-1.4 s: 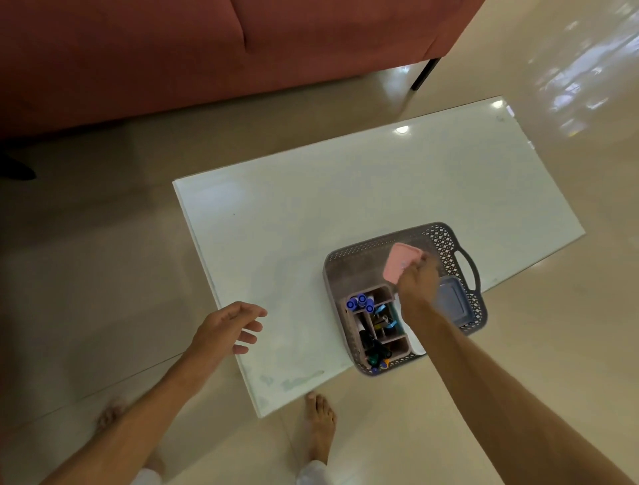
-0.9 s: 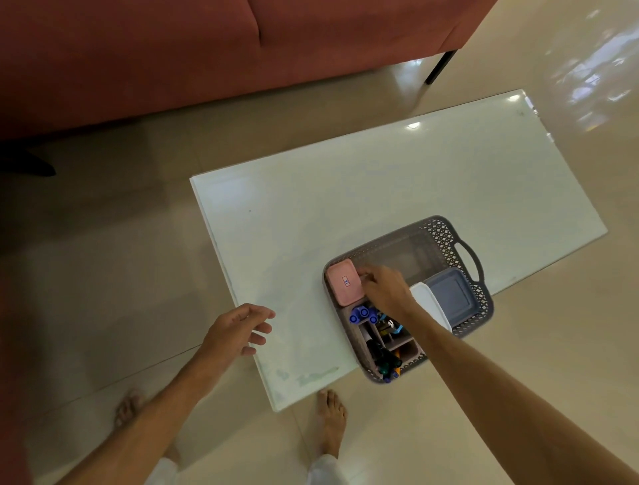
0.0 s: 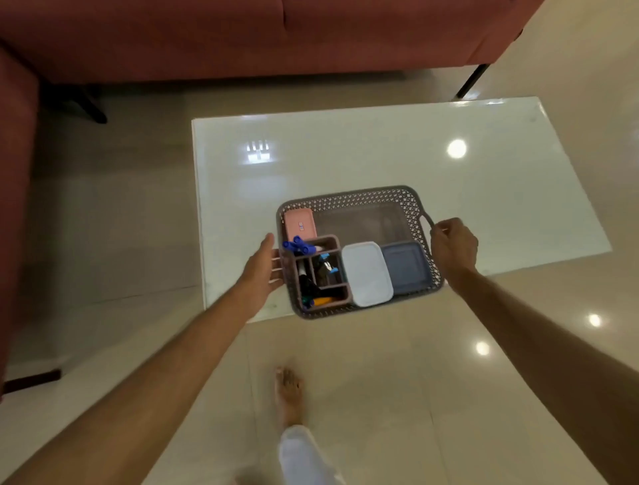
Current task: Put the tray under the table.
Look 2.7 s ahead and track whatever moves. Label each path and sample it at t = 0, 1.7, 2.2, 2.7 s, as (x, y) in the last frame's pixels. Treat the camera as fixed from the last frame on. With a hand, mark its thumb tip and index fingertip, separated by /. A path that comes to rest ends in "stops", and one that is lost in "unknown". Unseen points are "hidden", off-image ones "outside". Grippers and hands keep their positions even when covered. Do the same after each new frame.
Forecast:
small pink box: (301, 225) (280, 374) (271, 282) hidden
gray perforated plastic tray: (359, 252) (320, 389) (303, 289) (306, 268)
left hand: (272, 238)/(292, 256) (256, 388)/(263, 391) (246, 300)/(251, 296) (247, 270)/(241, 265)
right hand: (438, 233)/(436, 233) (379, 340)/(369, 350) unknown

